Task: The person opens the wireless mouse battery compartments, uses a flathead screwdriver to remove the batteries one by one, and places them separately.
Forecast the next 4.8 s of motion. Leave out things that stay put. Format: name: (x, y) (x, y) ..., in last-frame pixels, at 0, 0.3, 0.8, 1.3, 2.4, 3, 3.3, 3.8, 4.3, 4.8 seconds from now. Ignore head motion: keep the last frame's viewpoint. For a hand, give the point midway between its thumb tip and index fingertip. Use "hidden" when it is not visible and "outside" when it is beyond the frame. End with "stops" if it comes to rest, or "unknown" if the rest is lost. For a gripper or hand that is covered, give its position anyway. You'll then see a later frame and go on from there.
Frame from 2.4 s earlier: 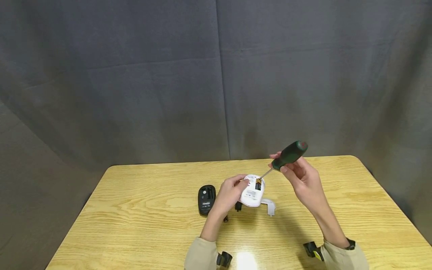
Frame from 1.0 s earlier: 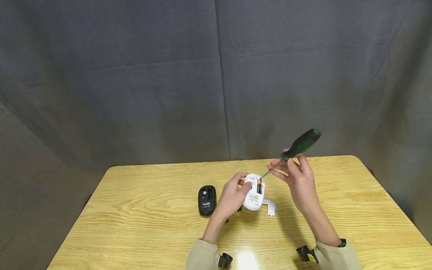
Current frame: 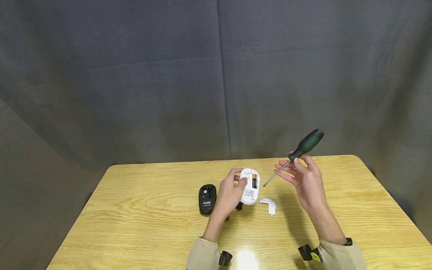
white wireless mouse: (250, 187) (251, 188) (253, 190) (252, 191) (258, 194) (253, 187) stops
green-handled screwdriver: (293, 156) (293, 155) (288, 157) (284, 157) (295, 155) (286, 159) (286, 162) (297, 170) (300, 185) (305, 193)
black and copper battery: (254, 181) (257, 183) (259, 185) (258, 186) (263, 189) (258, 181) stops
left hand: (245, 172) (247, 173) (249, 176) (249, 176) (253, 177) (248, 173) stops
right hand: (289, 155) (288, 153) (283, 153) (279, 154) (290, 153) (283, 157) (283, 160) (292, 167) (298, 181) (301, 191)

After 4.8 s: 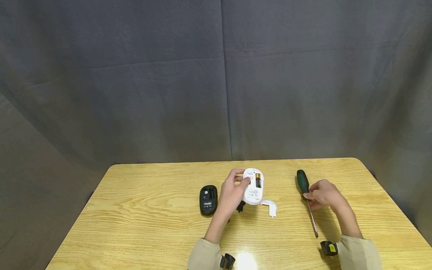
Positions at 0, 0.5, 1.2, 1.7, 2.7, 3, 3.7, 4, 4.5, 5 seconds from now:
right hand: (302, 193) (304, 193) (301, 179) (286, 165) (258, 175) (258, 175) (261, 178) stops

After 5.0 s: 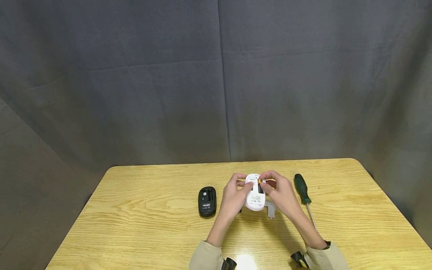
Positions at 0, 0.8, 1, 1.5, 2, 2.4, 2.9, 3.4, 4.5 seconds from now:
right hand: (260, 179) (259, 178) (259, 177) (255, 175) (255, 176) (256, 176) (254, 175) (254, 176) (260, 169)

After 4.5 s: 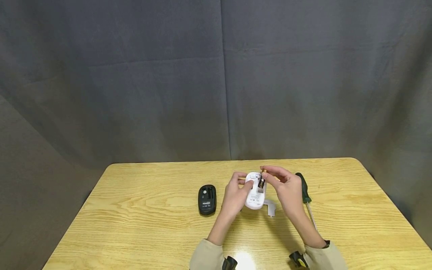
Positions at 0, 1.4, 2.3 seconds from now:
white wireless mouse: (255, 191) (258, 203) (259, 208)
black and copper battery: (263, 179) (274, 189) (282, 208)
left hand: (250, 176) (253, 187) (253, 190)
right hand: (261, 168) (270, 178) (277, 199)

